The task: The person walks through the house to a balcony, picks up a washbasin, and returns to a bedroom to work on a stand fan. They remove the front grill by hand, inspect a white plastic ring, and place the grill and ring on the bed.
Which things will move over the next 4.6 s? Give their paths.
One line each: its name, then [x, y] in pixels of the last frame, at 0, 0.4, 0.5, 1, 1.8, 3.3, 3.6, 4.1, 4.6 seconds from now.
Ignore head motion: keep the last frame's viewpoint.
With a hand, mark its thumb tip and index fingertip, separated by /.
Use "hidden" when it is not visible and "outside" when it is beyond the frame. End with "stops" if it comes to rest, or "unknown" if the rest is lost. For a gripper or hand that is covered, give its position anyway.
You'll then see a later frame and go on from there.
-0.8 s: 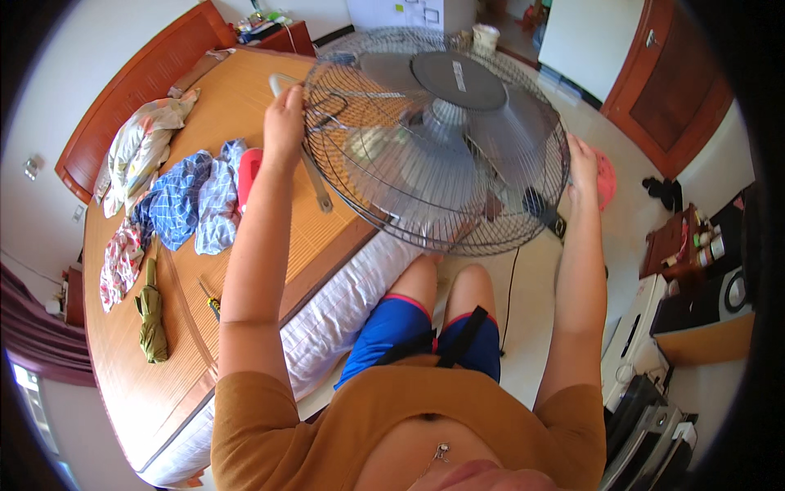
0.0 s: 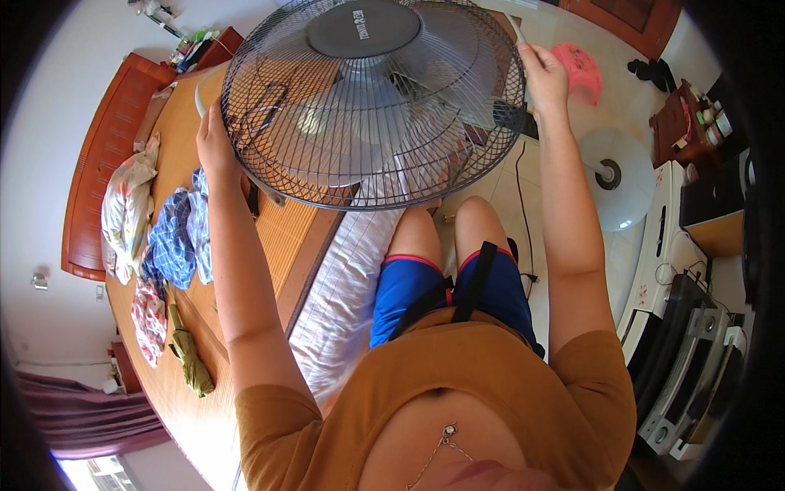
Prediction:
thin white plastic ring: [199, 98] [204, 93] [203, 93] [203, 96] [195, 105] [192, 130] [194, 136] [206, 129] [202, 131]
left hand: [213, 107]/[226, 96] [214, 104]/[227, 96] [213, 105]/[226, 96] [211, 108]/[225, 97] [203, 111]/[212, 101] [193, 148]/[198, 138] [196, 155]/[201, 144] [208, 148]/[213, 137] [204, 148]/[209, 136]
right hand: [520, 46]/[518, 46] [528, 51]/[523, 50] [526, 47]/[521, 45] [521, 44]/[517, 45] [535, 45]/[533, 45] [549, 52]/[540, 41] [549, 61]/[540, 50] [545, 66]/[538, 52] [549, 75]/[542, 61]

